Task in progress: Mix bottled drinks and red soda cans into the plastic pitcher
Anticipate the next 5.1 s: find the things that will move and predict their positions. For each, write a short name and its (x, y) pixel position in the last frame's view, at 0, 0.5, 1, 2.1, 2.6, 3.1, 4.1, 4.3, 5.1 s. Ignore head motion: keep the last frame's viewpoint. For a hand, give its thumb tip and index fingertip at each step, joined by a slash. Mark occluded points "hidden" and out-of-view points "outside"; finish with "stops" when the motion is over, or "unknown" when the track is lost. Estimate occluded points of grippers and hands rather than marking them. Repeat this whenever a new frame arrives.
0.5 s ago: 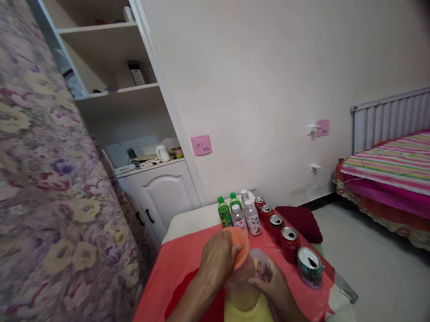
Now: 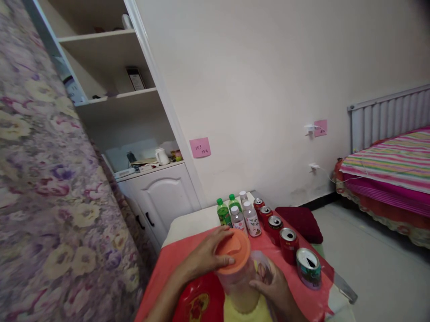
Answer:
orange pitcher lid: (232, 250) (233, 250) hidden (235, 255) (235, 257) (235, 254) (230, 251) (230, 251) (243, 259)
clear plastic pitcher: (241, 284) (241, 283) (240, 283) (240, 286) (241, 288) (242, 287) (239, 286) (233, 290) (243, 294)
left hand: (235, 263)/(232, 233) (230, 248)/(229, 250) unknown
right hand: (250, 281)/(256, 268) (250, 280)/(255, 267) (250, 280)/(255, 268) (252, 283)/(255, 270) (251, 283)/(254, 269) (250, 282)/(254, 268) (252, 279)/(261, 278) (250, 283)/(252, 271) (240, 259)/(242, 244)

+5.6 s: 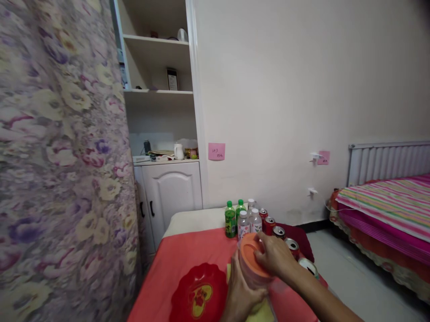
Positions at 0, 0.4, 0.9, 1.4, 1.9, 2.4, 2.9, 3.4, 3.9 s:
orange pitcher lid: (254, 255) (253, 257) (250, 255) (250, 256) (249, 258) (250, 257) (252, 256) (247, 253) (261, 263)
left hand: (262, 291)/(241, 247) (262, 293)/(240, 250) (259, 294)/(238, 249) (259, 292)/(237, 249) (258, 295)/(235, 249) (257, 295)/(236, 250) (259, 295)/(237, 249) (254, 291)/(236, 249) (264, 300)/(241, 254)
right hand: (260, 250)/(256, 240) (259, 255)/(254, 244) (255, 252)/(251, 245) (256, 249)/(246, 244) (250, 251)/(241, 249) (250, 249)/(244, 245) (250, 250)/(245, 243) (249, 251)/(242, 246) (256, 255)/(248, 244)

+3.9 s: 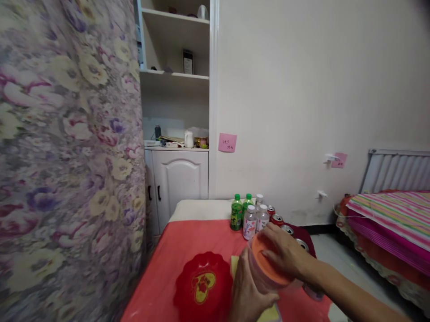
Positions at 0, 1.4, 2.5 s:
orange pitcher lid: (269, 259) (256, 246) (256, 241)
clear plastic pitcher: (265, 284) (256, 276) (259, 272)
left hand: (271, 295)/(248, 247) (261, 283)/(237, 242) (258, 241)/(255, 241)
right hand: (267, 251)/(258, 238) (287, 253)/(283, 253) (277, 255)/(276, 264)

